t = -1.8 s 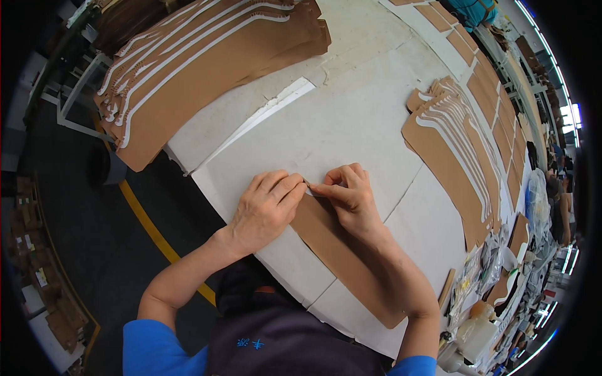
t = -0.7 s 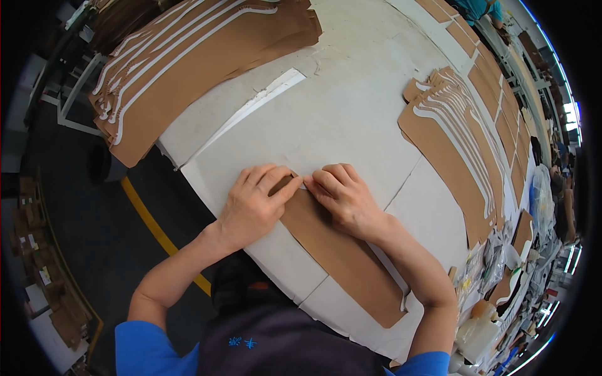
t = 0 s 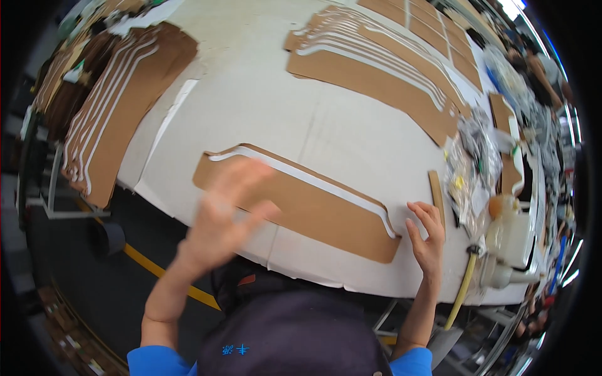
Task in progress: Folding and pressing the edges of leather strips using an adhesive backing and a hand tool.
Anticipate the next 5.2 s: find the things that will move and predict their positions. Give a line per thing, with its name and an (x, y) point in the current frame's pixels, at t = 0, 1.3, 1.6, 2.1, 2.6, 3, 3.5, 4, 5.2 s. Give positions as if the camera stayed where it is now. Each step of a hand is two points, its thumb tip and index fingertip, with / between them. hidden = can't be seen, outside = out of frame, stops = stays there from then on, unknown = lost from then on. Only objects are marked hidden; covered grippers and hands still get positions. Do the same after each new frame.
tan leather strip with white edge tape: (299, 203) (277, 182) (272, 186) (266, 186) (264, 184) (264, 185) (265, 185) (261, 185) (258, 186)
flat wooden pressing tool with taped end: (436, 197) (436, 208) (399, 224) (392, 221) (392, 215) (393, 206) (391, 197) (385, 183) (377, 173)
left hand: (270, 220)/(272, 176) (337, 215)/(345, 200) (330, 223)/(339, 208) (327, 231)/(338, 215) (328, 232)/(340, 215) (326, 232)/(340, 214) (326, 234)/(339, 214) (325, 237)/(336, 216) (324, 237)/(327, 213)
right hand: (407, 223)/(408, 204) (431, 213)/(435, 191) (401, 230)/(394, 205) (374, 236)/(358, 215) (361, 234)/(356, 211) (367, 225)/(359, 207) (363, 221)/(351, 204) (363, 211)/(354, 200) (361, 209)/(350, 197)

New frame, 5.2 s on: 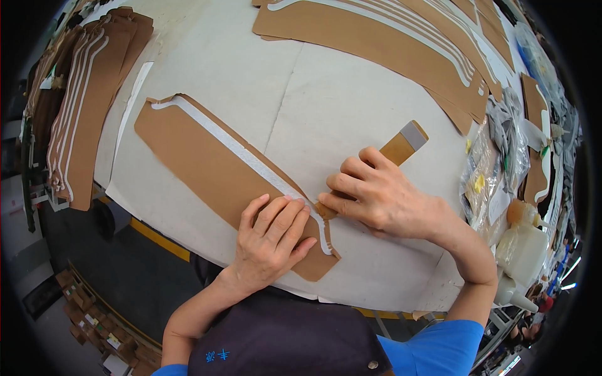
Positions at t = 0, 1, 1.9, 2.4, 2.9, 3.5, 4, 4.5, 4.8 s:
tan leather strip with white edge tape: (228, 179) (232, 171) (240, 180) (237, 173) (245, 206) (241, 209) (240, 207) (252, 210) (254, 208)
flat wooden pressing tool with taped end: (373, 170) (329, 130) (251, 77) (222, 60) (239, 92) (220, 82) (196, 78) (394, 162) (429, 179)
left hand: (305, 237)/(307, 214) (275, 208)/(268, 178) (218, 156)/(204, 129) (211, 142)/(189, 115) (227, 184)/(206, 154) (222, 184)/(201, 154) (218, 184)/(199, 155) (211, 177)/(193, 155) (193, 168)/(186, 151)
right hand: (351, 211)/(335, 199) (322, 174)/(290, 164) (244, 117)/(217, 110) (224, 96)/(198, 94) (240, 131)/(209, 127) (224, 123)/(205, 126) (196, 121)/(188, 119) (364, 161)/(363, 136) (412, 174)/(422, 151)

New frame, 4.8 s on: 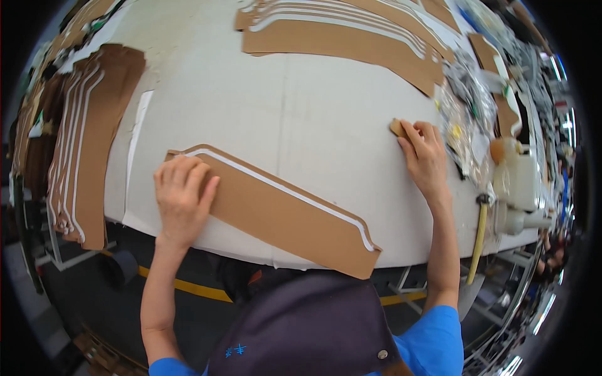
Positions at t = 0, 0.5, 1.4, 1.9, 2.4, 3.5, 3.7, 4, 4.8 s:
tan leather strip with white edge tape: (273, 211) (282, 216) (92, 136) stops
tan leather strip with white edge tape: (400, 15) (400, 15) (400, 15) (389, 32) (373, 12) (311, 179) (287, 172) (285, 173) (296, 177)
flat wooden pressing tool with taped end: (416, 144) (421, 152) (428, 159) stops
left hand: (213, 182)/(206, 165) (232, 188)/(234, 160) (113, 121)/(111, 113) (302, 36)/(304, 30) (345, 14)/(335, 2) (240, 176)/(252, 160) (209, 154)/(215, 144) (298, 154)/(317, 123) (341, 162)/(343, 157)
right hand: (401, 145)/(403, 124) (419, 181)/(428, 162) (383, 70)/(382, 64) (338, 25)/(336, 21) outside/(368, 3) (284, 161)/(289, 136) (340, 161)/(338, 144) (337, 154)/(335, 149) (354, 175)/(355, 171)

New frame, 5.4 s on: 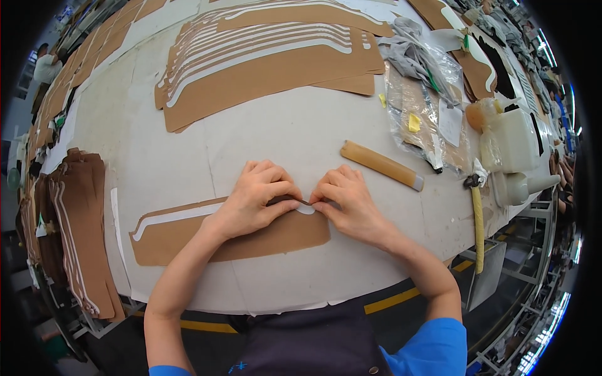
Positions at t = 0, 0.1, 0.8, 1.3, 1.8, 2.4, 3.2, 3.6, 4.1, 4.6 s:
tan leather strip with white edge tape: (233, 233) (232, 232) (230, 227) (218, 231) (213, 235) (222, 252) (190, 269) (187, 274) (190, 273) (192, 270)
left hand: (293, 205)/(295, 200) (294, 204)/(295, 200) (294, 204)/(302, 207) (283, 226)/(287, 211) (284, 218)/(294, 196) (172, 243)/(159, 225) (171, 241)/(163, 235) (179, 251)/(168, 243) (196, 259)/(177, 246) (194, 257)/(176, 240)
right hand: (315, 207)/(314, 205) (315, 207)/(314, 204) (326, 213)/(316, 209) (317, 207)/(301, 196) (320, 220)/(302, 198) (385, 236)/(373, 225) (193, 226)/(189, 221) (190, 231)/(187, 231) (192, 231)/(186, 235) (202, 227)/(185, 238)

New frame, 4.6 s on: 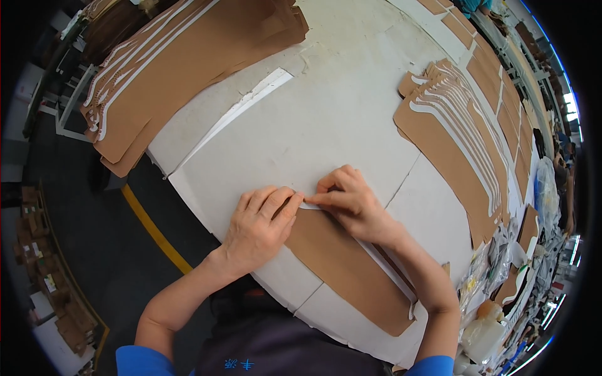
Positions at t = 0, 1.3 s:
tan leather strip with white edge tape: (340, 263) (332, 238)
left hand: (287, 219)/(300, 194) (265, 141)/(269, 138)
right hand: (329, 210)/(309, 202) (439, 286)/(450, 273)

